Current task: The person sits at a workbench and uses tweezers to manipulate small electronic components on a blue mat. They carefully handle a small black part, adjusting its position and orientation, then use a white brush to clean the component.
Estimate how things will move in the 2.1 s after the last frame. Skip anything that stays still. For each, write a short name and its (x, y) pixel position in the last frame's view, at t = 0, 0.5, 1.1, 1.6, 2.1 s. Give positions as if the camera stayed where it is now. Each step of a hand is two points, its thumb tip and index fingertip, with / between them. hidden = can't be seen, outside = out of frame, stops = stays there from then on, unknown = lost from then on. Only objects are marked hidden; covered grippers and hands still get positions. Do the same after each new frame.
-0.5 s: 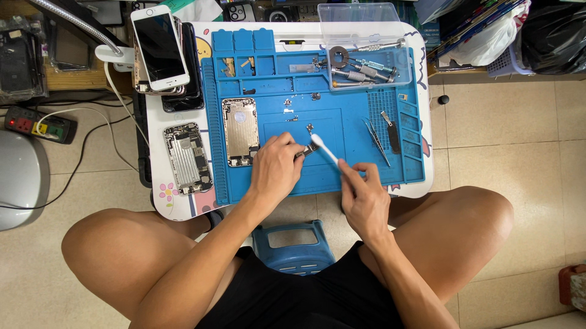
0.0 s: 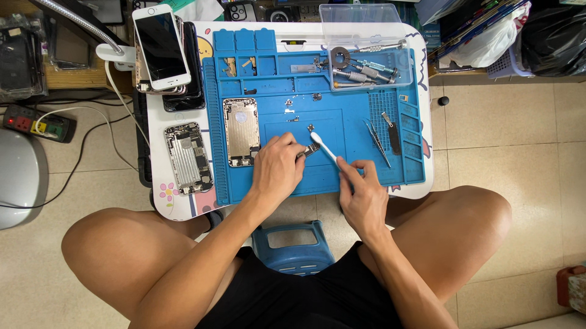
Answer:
right hand: (343, 174)/(338, 160) (344, 163)/(340, 149) (342, 163)/(338, 150) (340, 162)/(336, 149) (343, 157)/(341, 147)

